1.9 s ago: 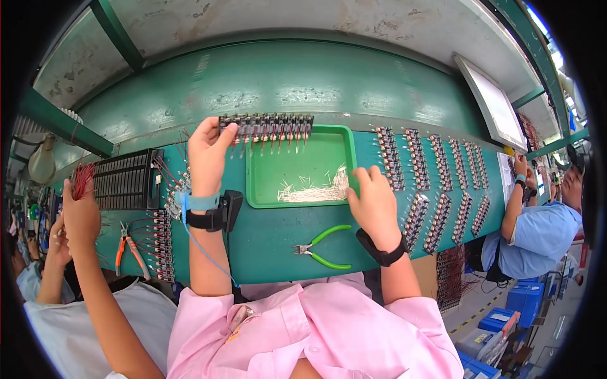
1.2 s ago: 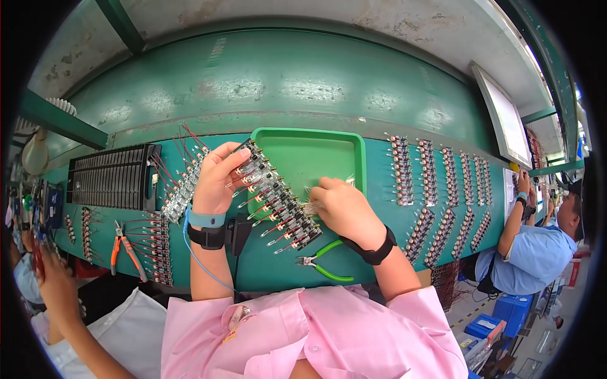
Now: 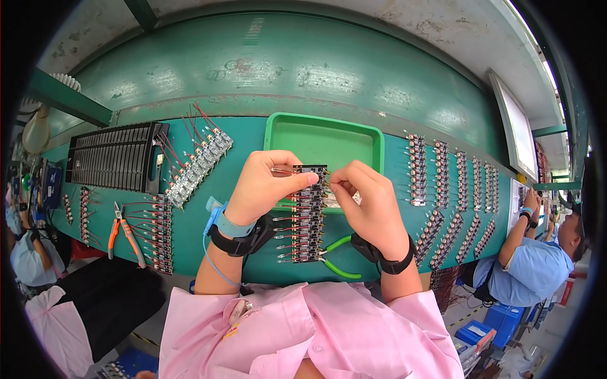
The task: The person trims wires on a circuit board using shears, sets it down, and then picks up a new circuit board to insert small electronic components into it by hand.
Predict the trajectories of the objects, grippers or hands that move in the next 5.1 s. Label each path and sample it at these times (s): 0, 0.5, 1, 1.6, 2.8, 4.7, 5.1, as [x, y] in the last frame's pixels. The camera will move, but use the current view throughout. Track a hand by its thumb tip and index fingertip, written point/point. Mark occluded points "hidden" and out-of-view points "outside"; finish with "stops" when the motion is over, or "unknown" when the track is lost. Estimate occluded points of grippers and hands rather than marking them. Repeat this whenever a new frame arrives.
black circuit board strip with red wires: [309, 214] [307, 217] [303, 218] [301, 222] [303, 229] [298, 225] [297, 226]
left hand: [313, 177]/[309, 179] [313, 180]/[307, 181] [308, 181]/[301, 183] [307, 185]/[298, 188] [312, 189]/[301, 191] [300, 182]/[294, 188] [299, 182]/[293, 188]

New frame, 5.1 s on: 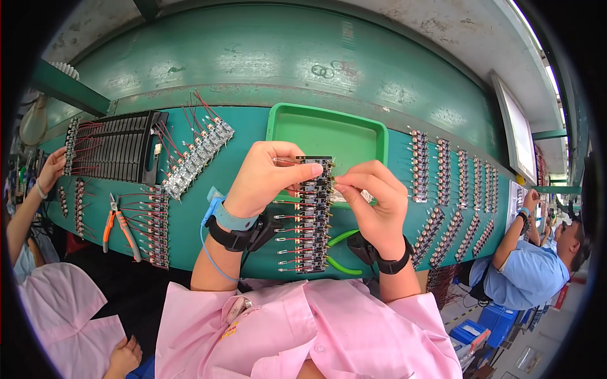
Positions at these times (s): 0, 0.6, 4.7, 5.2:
right hand: [342, 187]/[342, 180] [345, 179]/[347, 173] [343, 195]/[342, 190] [343, 199]/[342, 195]

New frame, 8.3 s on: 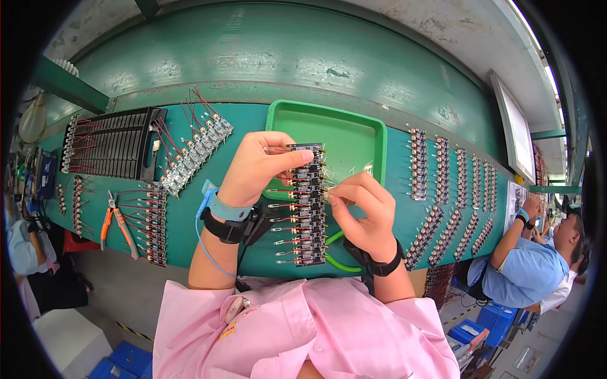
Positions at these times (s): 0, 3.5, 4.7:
right hand: [336, 195]/[336, 193] [334, 201]/[330, 197] [344, 186]/[342, 184]

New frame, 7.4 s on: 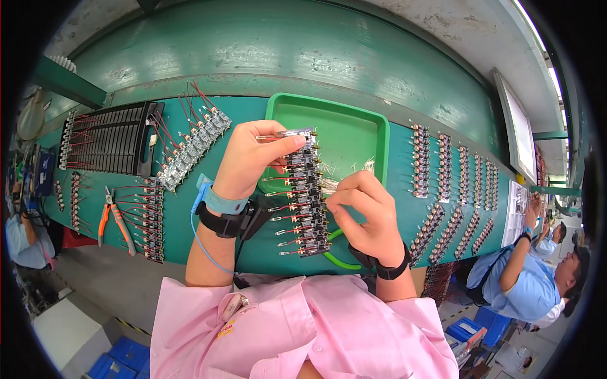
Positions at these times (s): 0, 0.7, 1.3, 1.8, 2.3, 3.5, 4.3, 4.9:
black circuit board strip with red wires: [306, 193] [317, 192] [322, 190] [316, 188] [308, 189] [306, 190] [311, 191] [311, 186]
left hand: [301, 139]/[295, 144] [311, 138]/[303, 145] [315, 136]/[306, 142] [308, 134]/[301, 140] [300, 136]/[293, 141] [297, 136]/[290, 142] [302, 136]/[295, 142] [299, 131]/[292, 137]
right hand: [339, 205]/[337, 202] [347, 189]/[349, 183] [352, 184]/[352, 181] [353, 182]/[352, 180] [347, 199]/[346, 197] [337, 215]/[335, 210] [342, 191]/[344, 186] [349, 184]/[349, 180]

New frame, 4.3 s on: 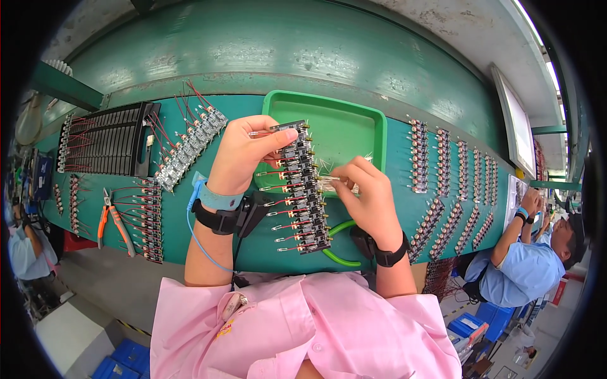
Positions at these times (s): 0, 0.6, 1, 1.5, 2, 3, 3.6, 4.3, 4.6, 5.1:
black circuit board strip with red wires: [303, 188] [303, 183] [305, 184] [298, 188] [292, 189] hidden [297, 191] [432, 205] [483, 252] [494, 306]
small thin-leaded electronic component: hidden hidden [327, 187] [329, 206] [320, 221] [319, 223] hidden hidden hidden hidden
left hand: [293, 132]/[286, 138] [290, 128]/[283, 134] [292, 129]/[285, 136] [286, 132]/[279, 139] [278, 134]/[274, 140] unknown
right hand: [337, 187]/[338, 182] [344, 181]/[343, 176] [340, 190]/[339, 187] [336, 210]/[339, 205] [328, 221]/[333, 217] [330, 222]/[333, 218] [338, 217]/[337, 213] [452, 200]/[452, 197] [491, 244]/[492, 242] [502, 295]/[504, 291]

